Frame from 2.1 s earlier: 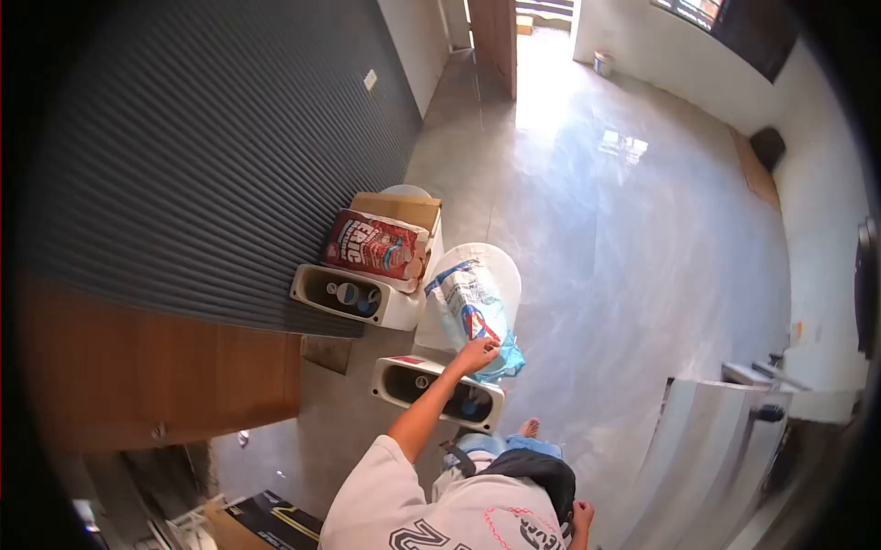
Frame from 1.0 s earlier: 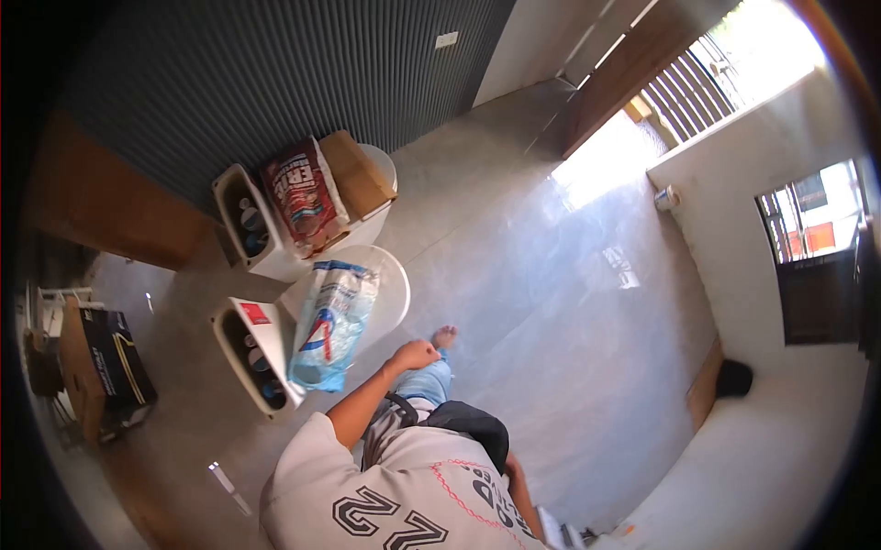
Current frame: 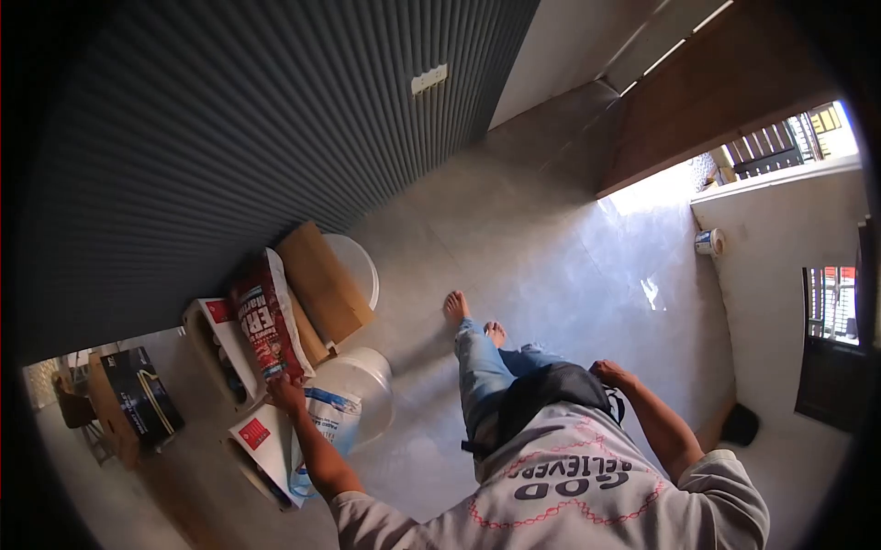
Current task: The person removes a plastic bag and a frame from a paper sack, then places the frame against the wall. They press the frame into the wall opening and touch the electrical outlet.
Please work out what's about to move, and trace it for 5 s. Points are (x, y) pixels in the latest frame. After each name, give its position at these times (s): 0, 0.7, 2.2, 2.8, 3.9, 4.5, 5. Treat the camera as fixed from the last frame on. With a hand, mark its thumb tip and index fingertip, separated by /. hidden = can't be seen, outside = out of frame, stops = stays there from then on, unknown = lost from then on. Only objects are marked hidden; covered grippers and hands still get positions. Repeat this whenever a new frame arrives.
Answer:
red printed paper sack: (268, 322) (261, 302) (502, 202) (507, 204) (490, 210) stops
left hand: (296, 381)/(286, 378) (212, 310)/(203, 312) (499, 174)/(495, 176) (498, 186)/(495, 185) (490, 195)/(486, 185) (486, 198)/(482, 185) (491, 202)/(487, 191)
right hand: (591, 382)/(591, 383) (580, 297)/(586, 301) (519, 207)/(524, 194) (498, 215)/(496, 210) (466, 204)/(466, 200) (472, 204)/(471, 199) (480, 211)/(477, 206)

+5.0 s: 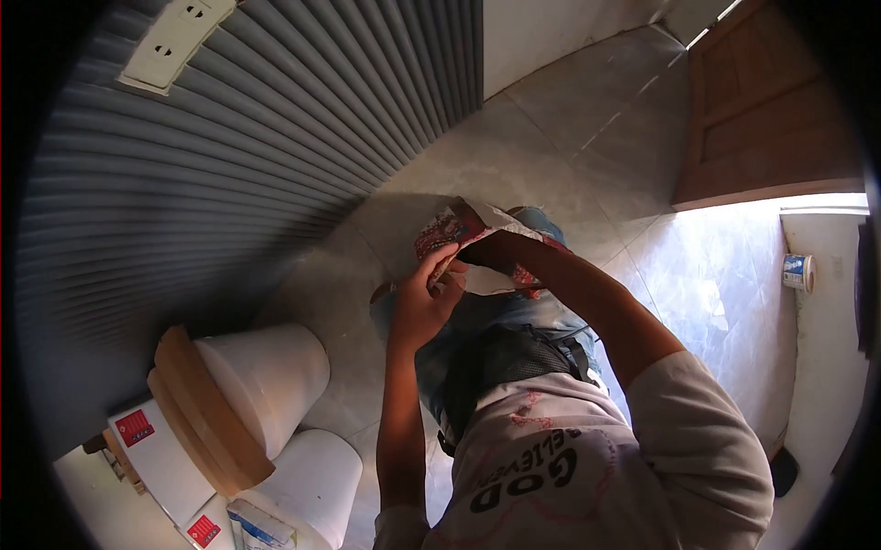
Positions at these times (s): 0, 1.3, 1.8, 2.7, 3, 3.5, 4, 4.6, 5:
red printed paper sack: (485, 247) (444, 260) (426, 262) (399, 274) (382, 274) (393, 269) (377, 258) (335, 267) (312, 322)
clear plastic bag: hidden hidden hidden hidden (464, 253) (459, 236) (445, 234) (395, 203) (576, 175)
left hand: (462, 279)/(455, 248) (469, 318)/(475, 315) (464, 323)/(473, 318) (445, 311)/(455, 307) (428, 311)/(439, 306) (451, 311)/(454, 305) (454, 306)/(456, 293) (420, 274)/(397, 287) (385, 268)/(373, 266)
right hand: (467, 257)/(465, 245) (458, 257)/(454, 250) (484, 260)/(482, 249) (487, 241)/(488, 237) (464, 239)/(469, 229) (453, 223)/(449, 222) (424, 210)/(434, 209) (469, 132)/(464, 145) (623, 87)/(590, 58)

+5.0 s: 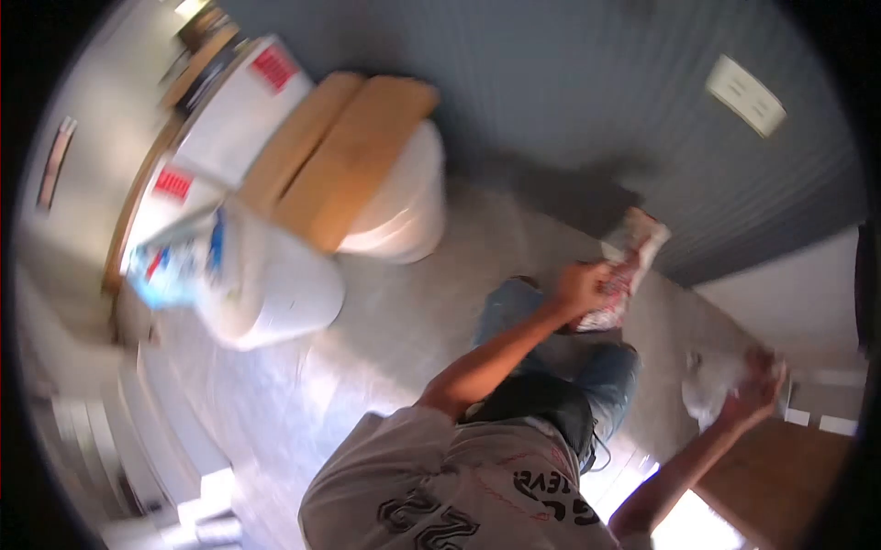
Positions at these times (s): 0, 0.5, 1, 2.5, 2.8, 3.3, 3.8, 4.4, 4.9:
red printed paper sack: (624, 272) (514, 318) (331, 379) (429, 341) (426, 332) (443, 344) (459, 310) stops
clear plastic bag: (714, 385) (695, 417) (701, 398) (650, 425) (636, 436) (645, 444) (639, 436) (641, 436) (642, 429)
left hand: (605, 292)/(605, 283) (513, 260)/(472, 297) (266, 397)/(254, 428) (460, 330)/(452, 333) (456, 329)/(452, 317) (477, 323)/(476, 314) (631, 375)/(634, 365) (643, 429)/(642, 422) (633, 429)/(627, 419)
right hand: (773, 380)/(777, 354) (749, 410)/(744, 404) (739, 400)/(736, 395) (674, 429)/(672, 428) (658, 456)/(657, 450) (652, 461)/(662, 462) (628, 448)/(623, 452) (635, 441)/(640, 440) (631, 431)/(638, 424)

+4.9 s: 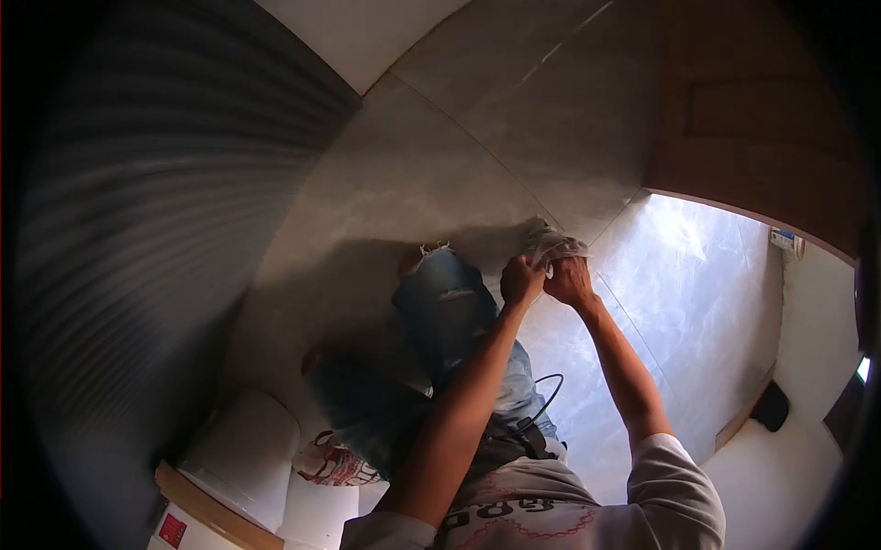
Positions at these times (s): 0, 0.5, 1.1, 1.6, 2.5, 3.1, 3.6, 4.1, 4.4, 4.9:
clear plastic bag: (551, 243) (567, 255) (573, 250) (581, 257) (580, 256) (581, 256) (590, 257) (590, 257) (582, 257) (583, 259)
long gray frame piece: hidden hidden hidden (418, 193) (420, 170) stops
short gray frame piece: hidden hidden hidden hidden hidden hidden (567, 271) (454, 209) stops
left hand: (542, 261)/(526, 258) (538, 274)/(531, 260) (496, 246)/(495, 232) (351, 276)/(347, 267) (368, 296)/(363, 284) (382, 302)/(377, 289) (384, 305)/(380, 293) (369, 324)/(366, 315) (373, 327)/(370, 317) (375, 330)/(371, 322)
right hand: (542, 271)/(539, 254) (558, 259)/(562, 251) (585, 256)/(589, 251) (429, 200)/(420, 190) (583, 259)/(592, 253) (593, 245)/(591, 243) (571, 282)/(571, 280) (576, 276)/(576, 264) (602, 272)/(598, 265) (573, 262)/(583, 253)

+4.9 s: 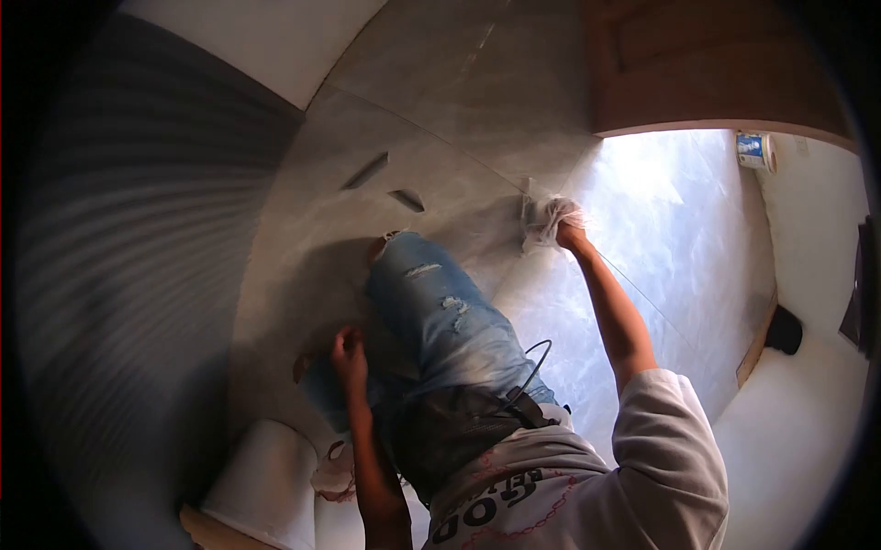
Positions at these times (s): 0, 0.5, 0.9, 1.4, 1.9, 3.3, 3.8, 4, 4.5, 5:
long gray frame piece: hidden (605, 217) (429, 170) (419, 167) stops
short gray frame piece: hidden hidden hidden hidden hidden (554, 252) (398, 231) (342, 230) (347, 225) (347, 225)
left hand: (356, 332)/(352, 326) (358, 332)/(353, 325) (355, 330)/(352, 326) (357, 331)/(356, 325) (356, 329)/(352, 324) (357, 328)/(353, 322) (357, 330)/(351, 323) (356, 325)/(350, 320) (345, 306)/(342, 298) (348, 309)/(345, 299)
right hand: (539, 224)/(546, 214) (611, 227)/(616, 223) (441, 187)/(441, 176) (600, 222)/(596, 212) (534, 203)/(536, 203) (552, 259)/(557, 245) (404, 253)/(406, 209) (348, 251)/(345, 220) (388, 217)/(388, 208) (576, 217)/(576, 218)

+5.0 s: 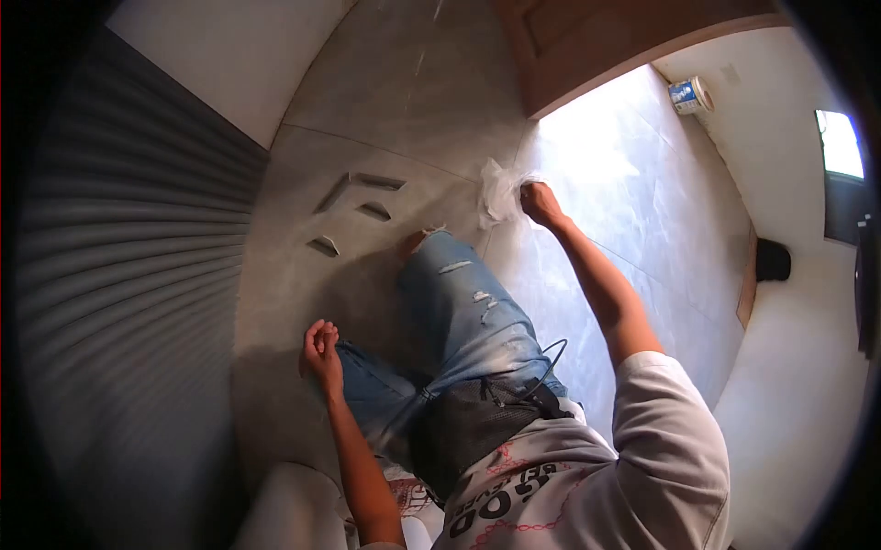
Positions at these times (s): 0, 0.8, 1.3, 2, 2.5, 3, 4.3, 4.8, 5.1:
long gray frame piece: (332, 192) (332, 192) (332, 192) (332, 192) (332, 192) (332, 192) (332, 192) (313, 205) (298, 206)
short gray frame piece: (324, 246) (324, 246) (324, 246) (324, 246) (324, 246) (324, 246) (324, 246) (324, 242) (307, 256)
short gray frame piece: hidden hidden hidden (551, 242) (452, 209) (433, 201) (310, 287) (308, 299) hidden
left hand: (327, 329)/(324, 322) (340, 323)/(335, 317) (337, 322)/(333, 316) (338, 319)/(334, 315) (336, 320)/(331, 316) (341, 316)/(337, 312) (322, 287)/(303, 289) (336, 242)/(314, 239) (317, 255)/(302, 255)
right hand: (525, 199)/(525, 200) (474, 201)/(478, 181) (506, 192)/(507, 183) (549, 252)/(550, 241) (449, 218)/(454, 206) (482, 236)/(483, 225) (335, 237)/(323, 237) (325, 205)/(315, 197) (306, 215)/(306, 209)

